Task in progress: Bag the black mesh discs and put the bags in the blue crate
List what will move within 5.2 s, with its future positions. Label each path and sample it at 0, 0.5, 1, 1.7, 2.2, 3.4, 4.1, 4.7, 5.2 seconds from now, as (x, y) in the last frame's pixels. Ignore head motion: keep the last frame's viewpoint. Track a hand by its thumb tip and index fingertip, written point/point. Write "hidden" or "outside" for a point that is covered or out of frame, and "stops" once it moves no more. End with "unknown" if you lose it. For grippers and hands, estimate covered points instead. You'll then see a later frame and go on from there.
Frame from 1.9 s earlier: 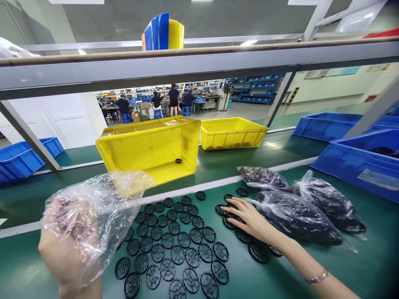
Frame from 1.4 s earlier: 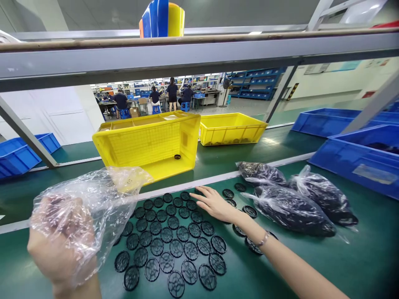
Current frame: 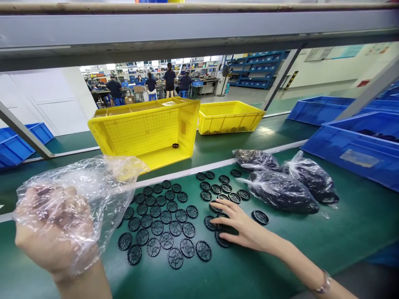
clear plastic bag: (78, 206) (70, 212) (74, 211) (79, 207) (77, 204) (65, 212) (49, 222) (34, 222) (33, 225)
black mesh disc: (187, 248) (187, 248) (204, 247) (207, 247) (207, 247) (207, 247) (207, 247) (207, 247) hidden
left hand: (46, 193)/(41, 214) (34, 196)/(29, 218) (41, 194)/(39, 214) (38, 187)/(42, 210) (36, 185)/(41, 205) (19, 191)/(25, 208) outside/(1, 214) outside outside
right hand: (220, 236)/(208, 224) (217, 238)/(203, 226) (213, 254)/(201, 250) (187, 200)/(178, 189) (175, 204)/(173, 194) (170, 238)/(162, 227) (161, 221)/(150, 215) (149, 201)/(143, 196) (150, 217)/(147, 207)

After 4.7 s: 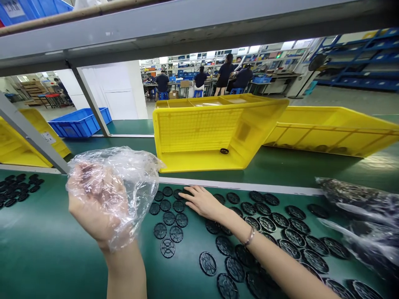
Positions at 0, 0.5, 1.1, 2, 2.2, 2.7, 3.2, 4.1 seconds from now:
clear plastic bag: (117, 191) (116, 193) (116, 193) (113, 194) (131, 189) (224, 208) (214, 195) (211, 193)
left hand: (90, 167)/(88, 185) (82, 166)/(85, 188) (80, 168)/(84, 179) (75, 168)/(79, 180) (112, 158)/(118, 168) (206, 180)/(203, 175) (195, 173)/(192, 165) (195, 173)/(192, 167)
right hand: (190, 201)/(182, 194) (187, 218)/(184, 206) (173, 244)/(163, 228) (157, 215)/(153, 205) (183, 208)/(178, 199) (325, 283)/(310, 262) outside (373, 297)/(371, 281)

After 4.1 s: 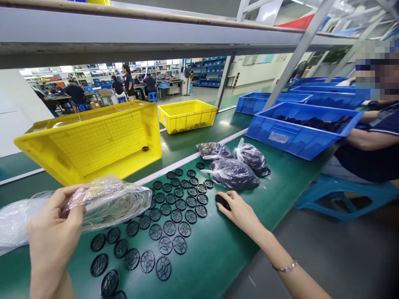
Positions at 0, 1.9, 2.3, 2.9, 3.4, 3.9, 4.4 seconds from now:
clear plastic bag: (111, 204) (120, 199) (118, 183) (104, 203) stops
stack of black mesh discs: (223, 202) (129, 207) hidden hidden hidden hidden hidden
stack of black mesh discs: hidden hidden hidden (210, 184) (203, 189) (196, 181) (192, 172)
left hand: (82, 196)/(84, 190) (111, 181)/(113, 177) (116, 172)/(121, 170) (83, 181)/(83, 179) (89, 179)/(88, 181) stops
right hand: (220, 203)/(220, 195) (126, 218)/(124, 197) (94, 191)/(88, 178) (214, 185)/(209, 179) (202, 191)/(199, 184) (197, 183)/(190, 177) (189, 174)/(188, 170)

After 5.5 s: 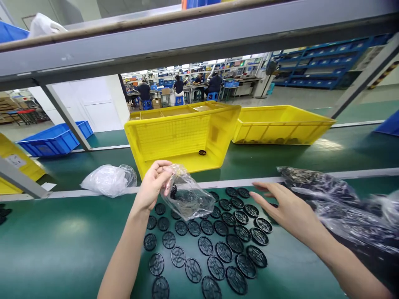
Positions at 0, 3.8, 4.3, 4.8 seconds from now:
clear plastic bag: (187, 195) (147, 189) (164, 194) (174, 195)
left hand: (174, 168)/(170, 165) (152, 201)/(145, 185) (151, 203)/(142, 184) (134, 197)/(136, 188)

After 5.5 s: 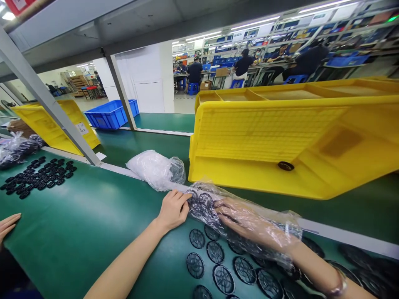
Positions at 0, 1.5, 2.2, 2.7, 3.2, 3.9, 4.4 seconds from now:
clear plastic bag: (240, 223) (233, 222) (230, 222) (241, 227) (253, 234) (246, 230) (252, 229)
left hand: (185, 202)/(191, 196) (198, 216)/(197, 213) (189, 199)/(193, 195) (333, 269)/(331, 218) (319, 249)/(303, 199) (289, 227)/(274, 218) (288, 220)/(276, 210)

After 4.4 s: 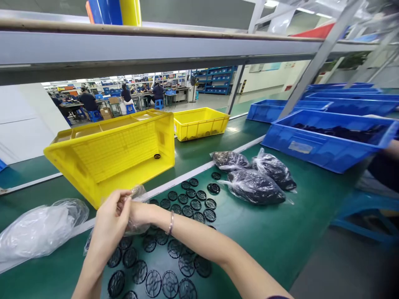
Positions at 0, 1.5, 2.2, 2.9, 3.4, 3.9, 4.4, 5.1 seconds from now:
stack of black mesh discs: hidden hidden hidden (181, 182) (184, 183) (188, 192) (154, 196) hidden
left hand: (130, 198)/(131, 195) (118, 199)/(119, 196) (121, 195)/(119, 195) (122, 198)/(123, 196) (123, 195)/(123, 194) (124, 195)/(122, 195) (126, 197)/(127, 196) (119, 196)/(118, 195)
right hand: (113, 223)/(104, 211) (105, 224)/(103, 210) (201, 180)/(197, 172) (116, 225)/(111, 207) (183, 184)/(187, 180) (186, 196)/(186, 192) (149, 205)/(148, 200) (217, 208)/(213, 205)

